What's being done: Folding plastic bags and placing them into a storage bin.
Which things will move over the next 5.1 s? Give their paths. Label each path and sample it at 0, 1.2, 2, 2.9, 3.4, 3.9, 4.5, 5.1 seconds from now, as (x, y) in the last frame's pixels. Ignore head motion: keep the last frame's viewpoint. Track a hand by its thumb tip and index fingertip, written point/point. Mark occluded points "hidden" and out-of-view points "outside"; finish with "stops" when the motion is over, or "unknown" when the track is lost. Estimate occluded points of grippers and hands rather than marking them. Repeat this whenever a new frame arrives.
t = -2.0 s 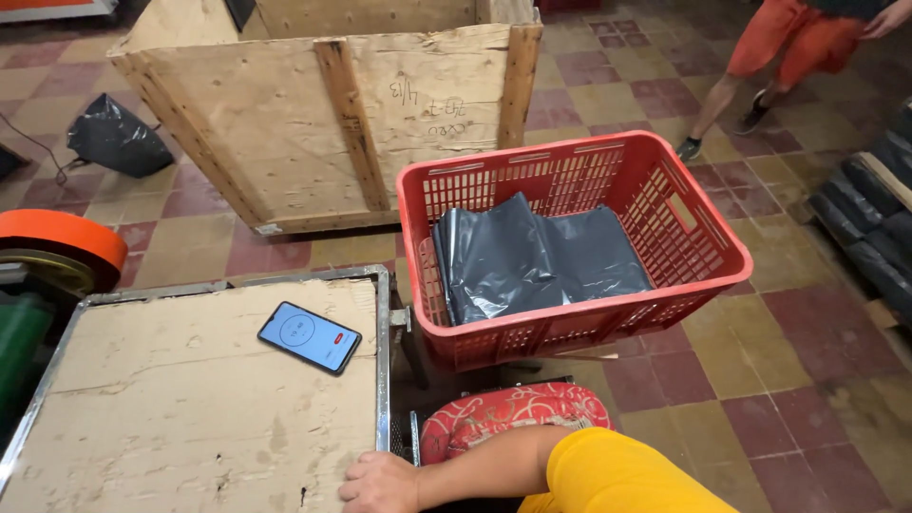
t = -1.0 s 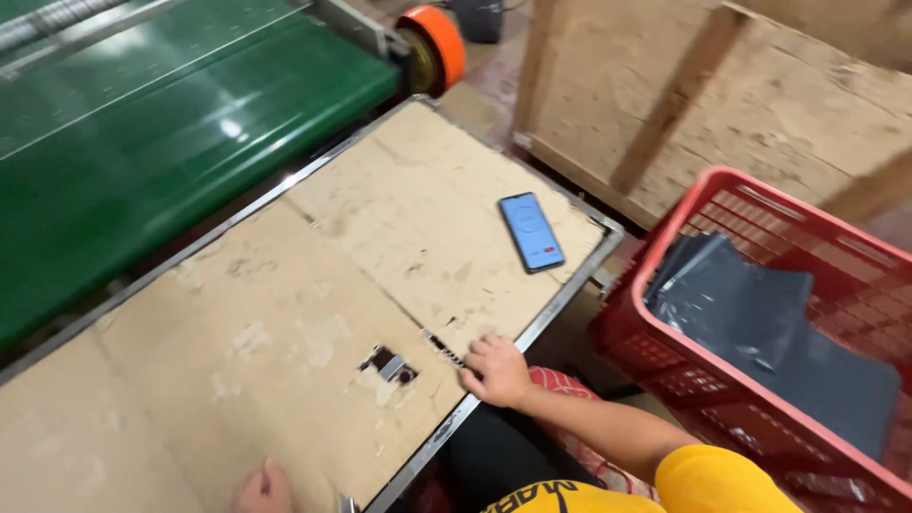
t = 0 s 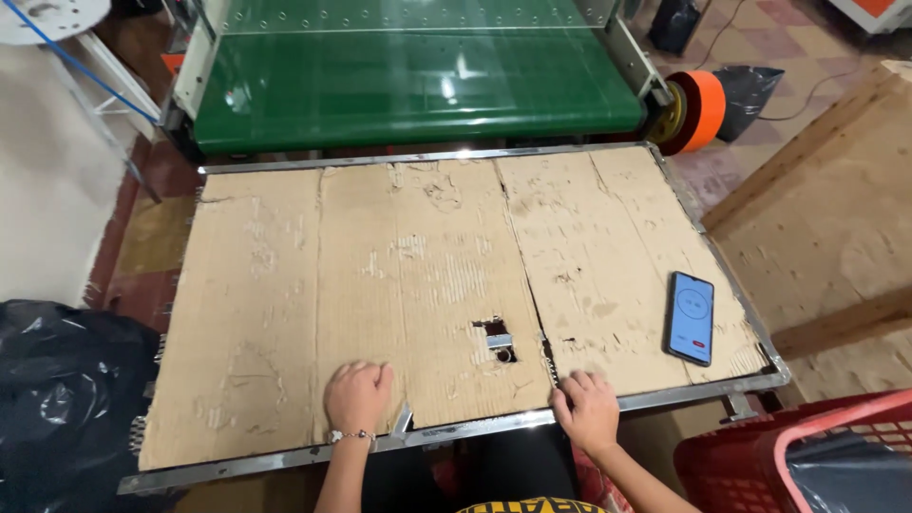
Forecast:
folded black plastic bag: (848, 473) outside outside outside (815, 464) (662, 365) (389, 315) (380, 329)
right hand: (556, 390)/(561, 393) (801, 512)/(801, 496) (730, 494)/(720, 472) (790, 500)/(819, 495) unknown

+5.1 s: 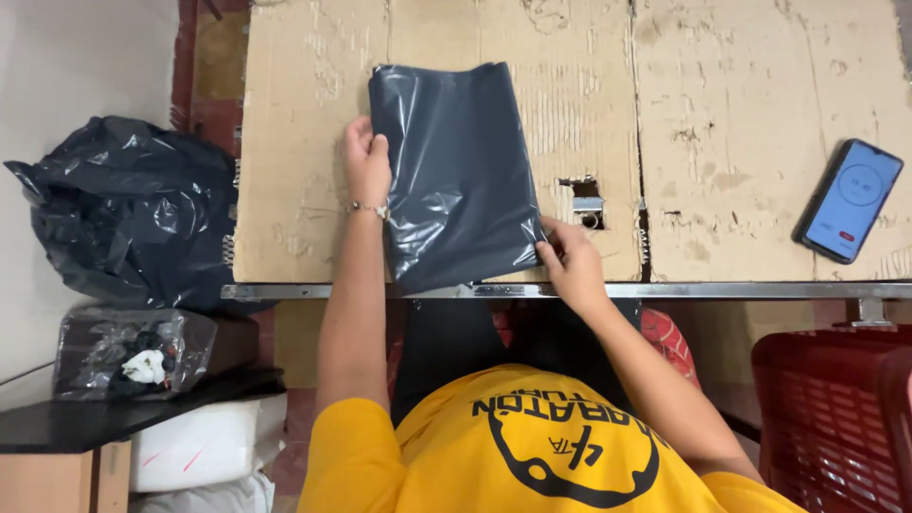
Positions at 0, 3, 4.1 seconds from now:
left hand: (381, 137)/(364, 121) (457, 255)/(449, 250) (473, 250)/(474, 250)
right hand: (540, 242)/(543, 217) (805, 400)/(806, 409) (847, 408)/(861, 385)

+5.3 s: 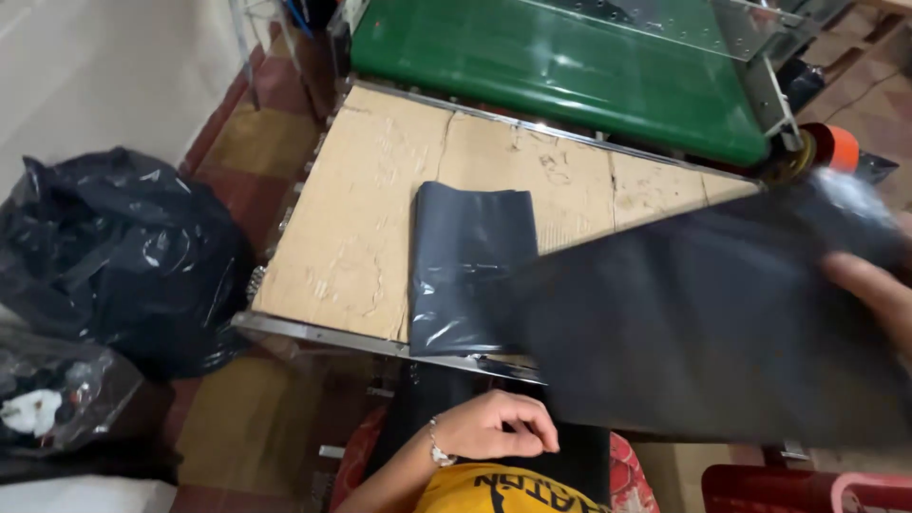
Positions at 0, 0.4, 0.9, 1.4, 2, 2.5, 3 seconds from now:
folded black plastic bag: (705, 313) (542, 131) (478, 253) (479, 257) (484, 256) (490, 242) (480, 252)
left hand: (544, 444)/(551, 447) (432, 370)/(461, 373) (433, 335)/(417, 329) (427, 323)/(410, 332) (422, 320)/(404, 325) (483, 327)/(444, 279) (476, 256)/(453, 221)
right hand: (823, 251)/(832, 218) (574, 166)/(570, 186) (542, 333)/(563, 308) (547, 317)/(554, 323) (540, 328)/(558, 322) (493, 334)/(507, 287) (475, 290)/(490, 238)

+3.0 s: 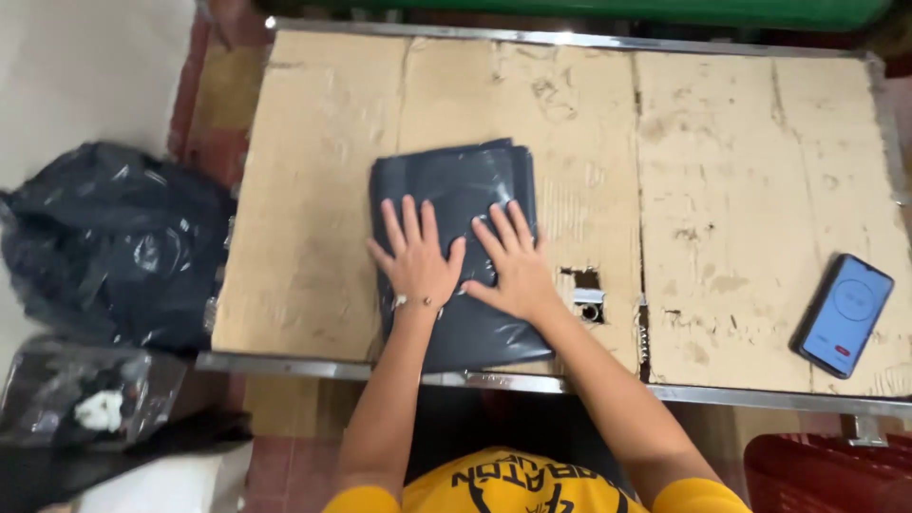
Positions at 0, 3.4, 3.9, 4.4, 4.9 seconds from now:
folded black plastic bag: (459, 249) (398, 334) hidden hidden hidden
folded black plastic bag: hidden (720, 338) (474, 238) (485, 223) (468, 232)
left hand: (461, 245)/(427, 205) outside (383, 311)/(406, 303) (412, 286)/(404, 290) (420, 319)/(403, 305)
right hand: (461, 290)/(474, 222) outside (442, 339)/(424, 311) (565, 286)/(576, 277) (537, 306)/(548, 281)

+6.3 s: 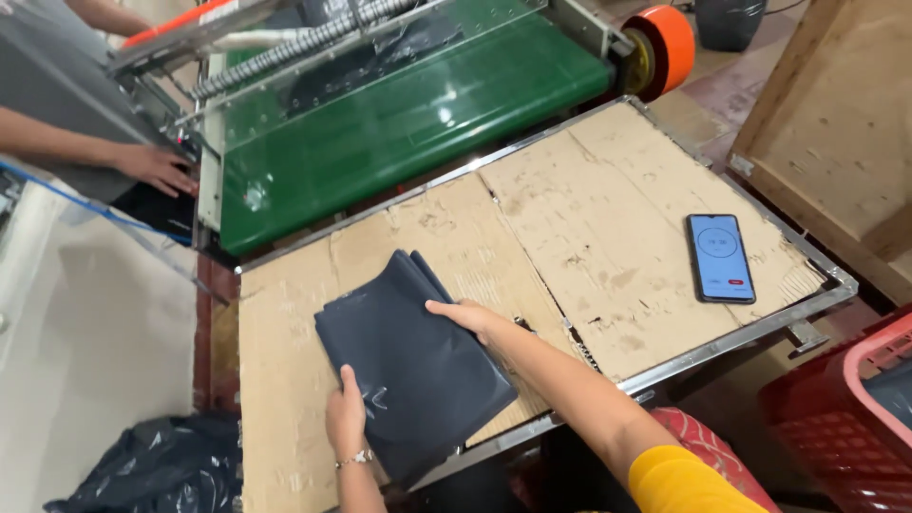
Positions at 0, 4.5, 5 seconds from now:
large unfolded black plastic bag: hidden (478, 365) (484, 335)
left hand: (345, 367)/(358, 393) outside outside/(584, 422)
right hand: (424, 304)/(439, 319) (627, 279)/(607, 271) (598, 294)/(592, 284)

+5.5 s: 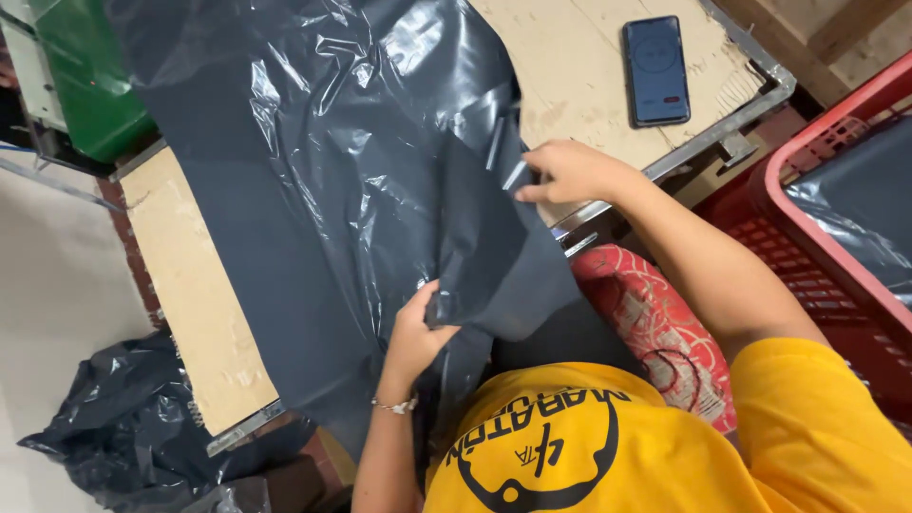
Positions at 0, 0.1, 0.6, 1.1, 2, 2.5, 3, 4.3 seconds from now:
large unfolded black plastic bag: (378, 200) (367, 201) (375, 209) (414, 213) (416, 236) (404, 253) (403, 244) (414, 269)
left hand: (462, 325)/(446, 282) (448, 336)/(432, 289) (371, 290)/(354, 263) (461, 288)/(462, 253) (411, 285)/(427, 253) (502, 339)/(465, 279) (419, 277)/(404, 259) (410, 285)/(416, 281)
right hand: (521, 200)/(538, 181) (491, 191)/(509, 183) (589, 119)/(524, 169) (642, 221)/(596, 232) (606, 226)/(619, 209) (523, 206)/(531, 163) (506, 194)/(523, 163) (621, 373)/(617, 364)

